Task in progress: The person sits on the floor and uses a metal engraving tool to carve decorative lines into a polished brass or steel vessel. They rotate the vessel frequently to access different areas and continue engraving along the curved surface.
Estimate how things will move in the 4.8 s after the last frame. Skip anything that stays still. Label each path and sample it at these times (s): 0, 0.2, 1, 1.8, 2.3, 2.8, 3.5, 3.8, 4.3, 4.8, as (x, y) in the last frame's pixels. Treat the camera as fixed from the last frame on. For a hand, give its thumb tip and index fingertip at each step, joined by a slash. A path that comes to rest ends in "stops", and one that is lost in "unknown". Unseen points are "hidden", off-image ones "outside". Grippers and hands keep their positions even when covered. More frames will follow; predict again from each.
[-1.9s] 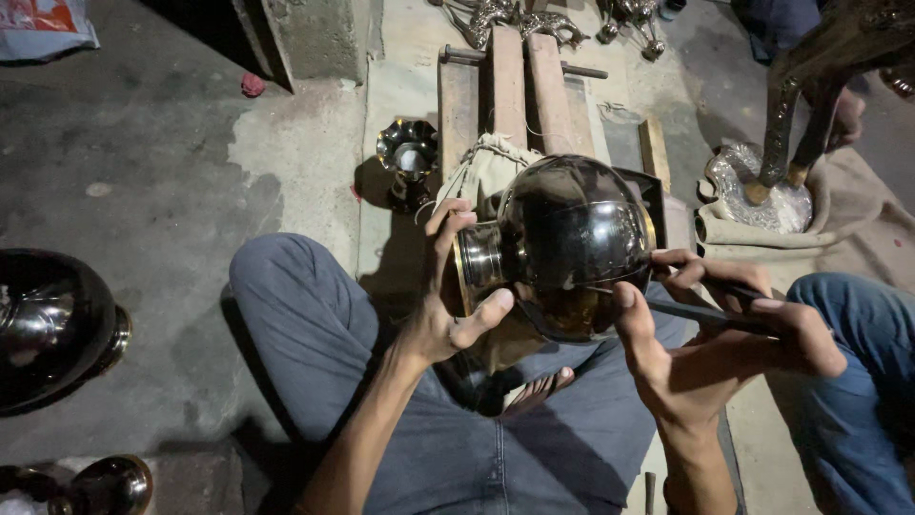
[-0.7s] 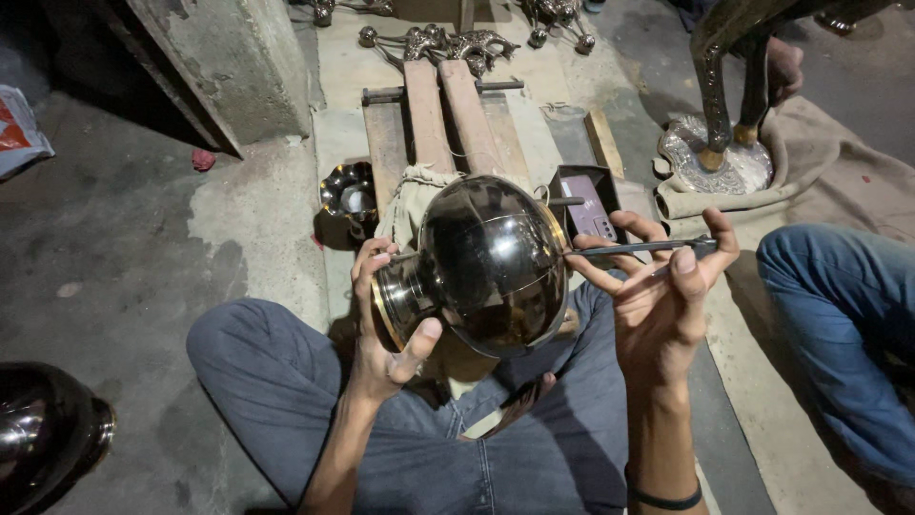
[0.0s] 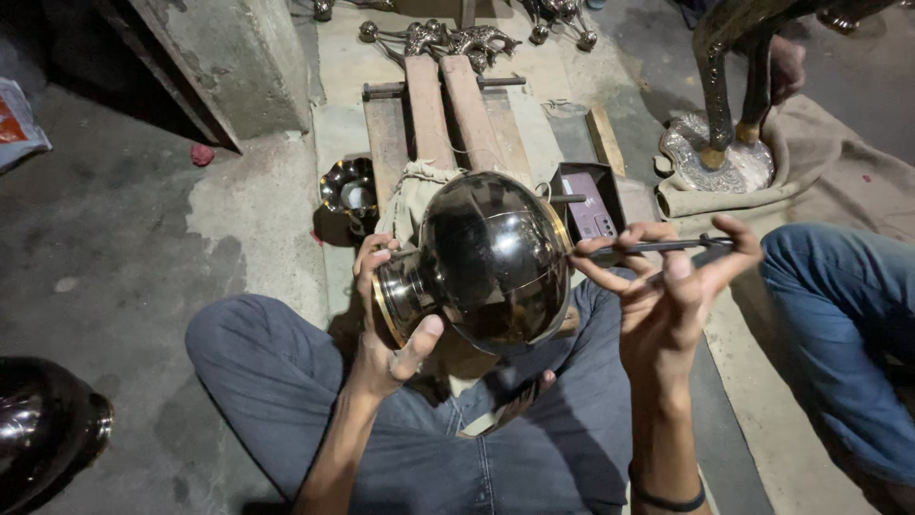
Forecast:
glossy black round metal vase: (489, 263) (493, 262) (501, 259) (505, 256) (507, 255) (508, 256) (508, 257) (509, 256) (504, 258) (493, 261)
metal divider engraving tool: (661, 249) (687, 267) (682, 276) (668, 281) (666, 279) (649, 284) (643, 283) (642, 286) (712, 272) (644, 247)
left hand: (435, 326)/(383, 247) (441, 324)/(387, 246) (452, 323)/(399, 245) (461, 323)/(406, 245) (464, 323)/(411, 245) (463, 324)/(413, 247) (462, 325)/(410, 251) (463, 323)/(412, 247) (455, 323)/(402, 243) (442, 322)/(396, 248)
right hand: (668, 255)/(719, 217) (626, 261)/(734, 245) (606, 268)/(648, 240) (575, 268)/(632, 239) (568, 268)/(629, 248) (552, 270)/(609, 252) (547, 271)/(607, 254) (541, 271)/(602, 251) (658, 273)/(785, 249) (707, 245)/(692, 209)

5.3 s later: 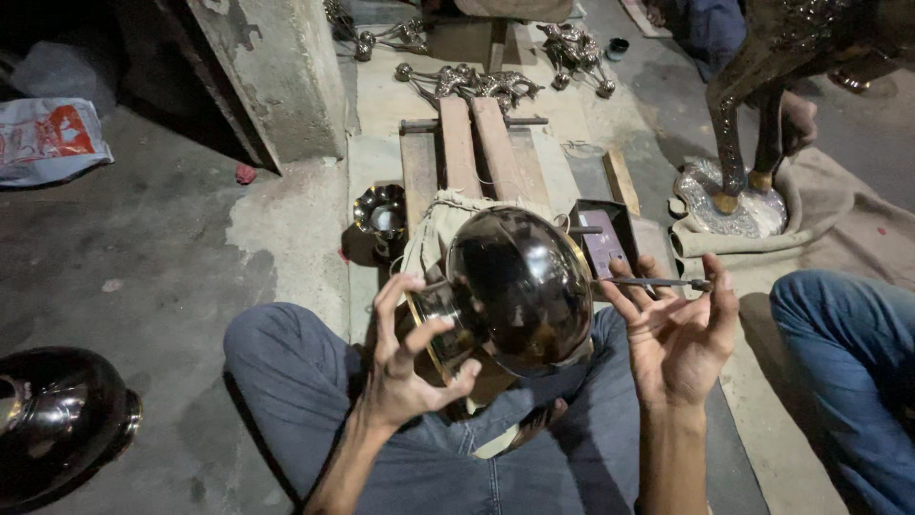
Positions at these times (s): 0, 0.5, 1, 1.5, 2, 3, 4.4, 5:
glossy black round metal vase: (512, 293) (518, 301) (517, 297) (529, 326) (530, 335) (577, 345) (484, 286) (514, 333)
metal divider engraving tool: (658, 282) (660, 280) (663, 276) (673, 282) (670, 284) (720, 299) (614, 252) (650, 289)
left hand: (476, 365)/(445, 319) (479, 376)/(470, 365) (482, 372)/(468, 359) (491, 398)/(487, 411) (488, 403)/(488, 424) (543, 437)/(565, 463) (480, 414)/(385, 302) (489, 422)/(477, 407)
right hand: (728, 286)/(704, 248) (725, 277)/(691, 252) (735, 282)/(705, 244) (746, 291)/(699, 254) (749, 296)/(688, 265) (770, 305)/(701, 295) (670, 243)/(619, 228) (716, 292)/(647, 263)

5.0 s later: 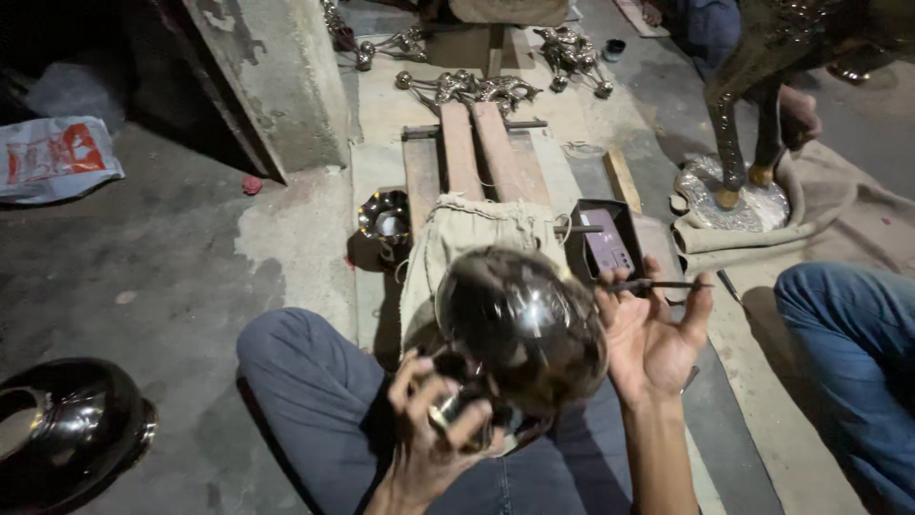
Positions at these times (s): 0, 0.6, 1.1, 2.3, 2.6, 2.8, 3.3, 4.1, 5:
glossy black round metal vase: (518, 332) (519, 367) (518, 367) (530, 319) (524, 322) (518, 331) (509, 350) (522, 337) (533, 327)
metal divider engraving tool: (652, 285) (676, 308) (699, 337) (627, 273) (661, 252) (650, 256) (653, 273) (658, 296) (642, 315)
left hand: (495, 420)/(482, 405) (484, 427)/(479, 447) (487, 434)/(480, 452) (514, 418)/(501, 404) (497, 411)/(492, 402) (496, 418)/(484, 414) (480, 419)/(479, 433) (494, 421)/(493, 430) (507, 415)/(508, 427)
right hand: (717, 285)/(647, 259) (740, 332)/(706, 270) (708, 369)/(762, 295) (559, 312)/(592, 258) (687, 240)/(718, 178) (694, 258)/(706, 203) (692, 279)/(692, 209) (581, 340)/(629, 271) (569, 344)/(597, 291)

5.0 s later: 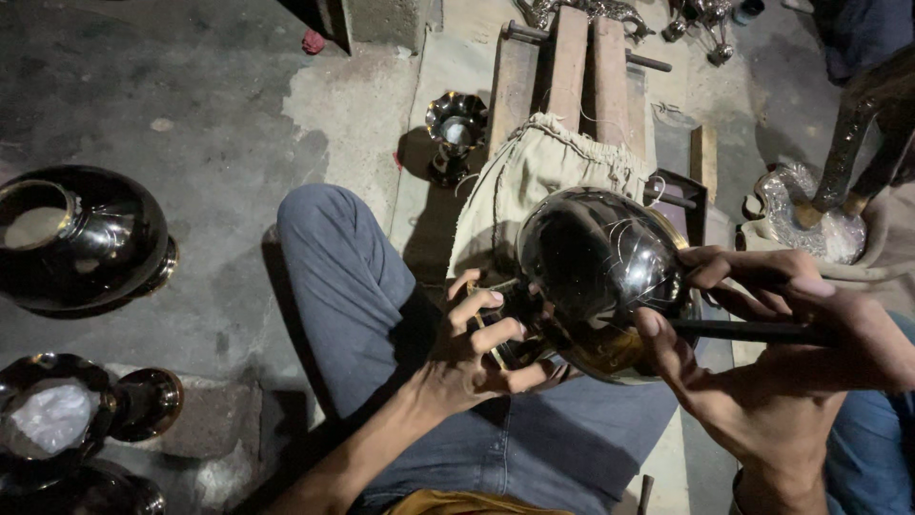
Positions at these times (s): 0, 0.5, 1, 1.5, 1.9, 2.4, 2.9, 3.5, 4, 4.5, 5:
glossy black round metal vase: (600, 286) (605, 287) (606, 287) (601, 287) (585, 252) (555, 230) (541, 234) (512, 234) stops
metal divider engraving tool: (758, 312) (746, 316) (744, 319) (745, 320) (844, 294) (758, 296) (749, 286) (698, 274) (690, 265) (676, 263) (692, 267)
left hand: (541, 362)/(545, 375) (541, 361)/(540, 377) (545, 363)/(536, 376) (542, 363)/(542, 373) (542, 354)/(535, 316) (503, 314)/(494, 263) (480, 283)/(431, 191) (457, 315)/(416, 190) (455, 314)/(410, 187) (452, 313)/(385, 191) (456, 301)/(398, 185)
right hand: (652, 316)/(713, 271) (637, 320)/(705, 275) (638, 319)/(709, 276) (644, 324)/(714, 281) outside/(842, 258) (814, 305)/(833, 271) (842, 315)/(823, 262) (776, 291)/(732, 250) (742, 295)/(735, 246) (712, 280)/(725, 255) (719, 284)/(746, 258)

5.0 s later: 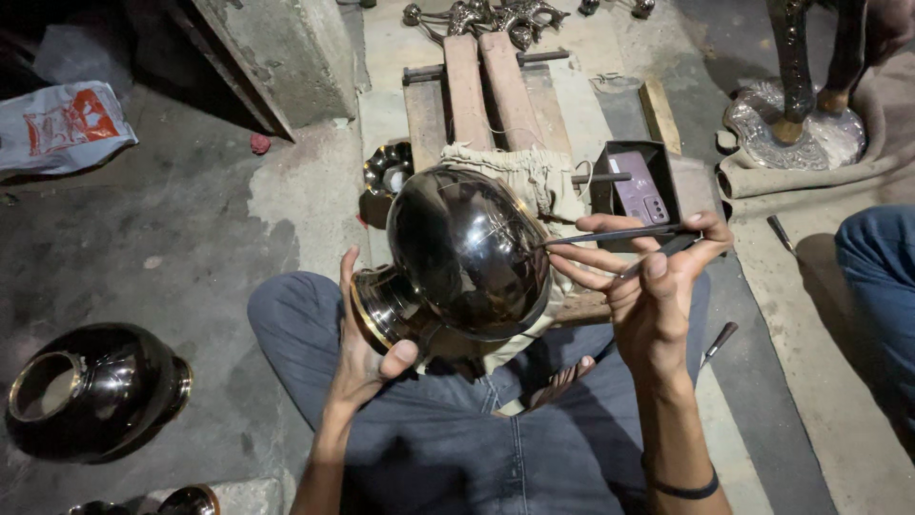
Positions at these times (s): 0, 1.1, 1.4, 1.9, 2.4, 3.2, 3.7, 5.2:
metal divider engraving tool: (629, 240) (639, 228) (641, 237) (632, 245) (621, 240) (595, 240) (592, 238) (607, 198)
left hand: (420, 343)/(346, 249) (422, 342)/(345, 247) (428, 342)/(350, 245) (428, 338)/(348, 245) (415, 325)/(339, 234) (399, 323)/(331, 233) (402, 313)/(330, 230) (387, 302)/(348, 228)
right hand: (654, 251)/(682, 212) (615, 238)/(689, 185) (569, 258)/(675, 214) (534, 273)/(618, 201) (521, 264)/(618, 200) (515, 274)/(591, 223) (497, 268)/(586, 211) (695, 199)/(629, 188)

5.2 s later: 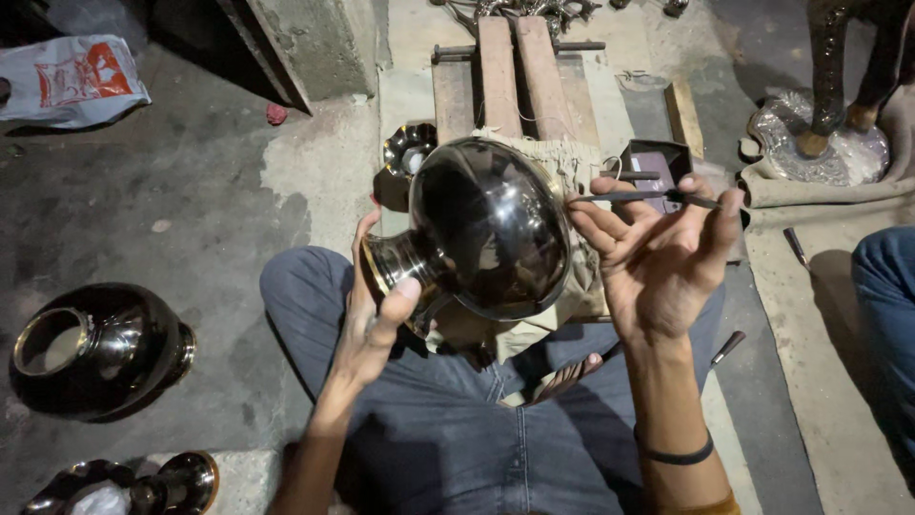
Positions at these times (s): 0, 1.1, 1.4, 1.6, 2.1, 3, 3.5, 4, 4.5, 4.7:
metal divider engraving tool: (646, 196) (642, 217) (642, 220) (643, 220) (646, 221) (625, 232) (598, 236) (605, 246) (726, 236) (838, 294)
left hand: (412, 285)/(372, 207) (403, 301)/(376, 233) (404, 302)/(372, 232) (406, 303)/(372, 229) (409, 301)/(373, 225) (424, 296)/(386, 217) (425, 291)/(384, 217) (425, 286)/(383, 216) (422, 286)/(393, 228) (431, 302)/(400, 241)
right hand: (742, 203)/(670, 187) (665, 222)/(698, 194) (655, 227)/(698, 197) (650, 226)/(695, 195) (653, 223)/(697, 194) (524, 264)/(628, 200) (518, 272)/(605, 212) (518, 282)/(592, 213) (637, 262)/(811, 174) (753, 280)/(877, 281)

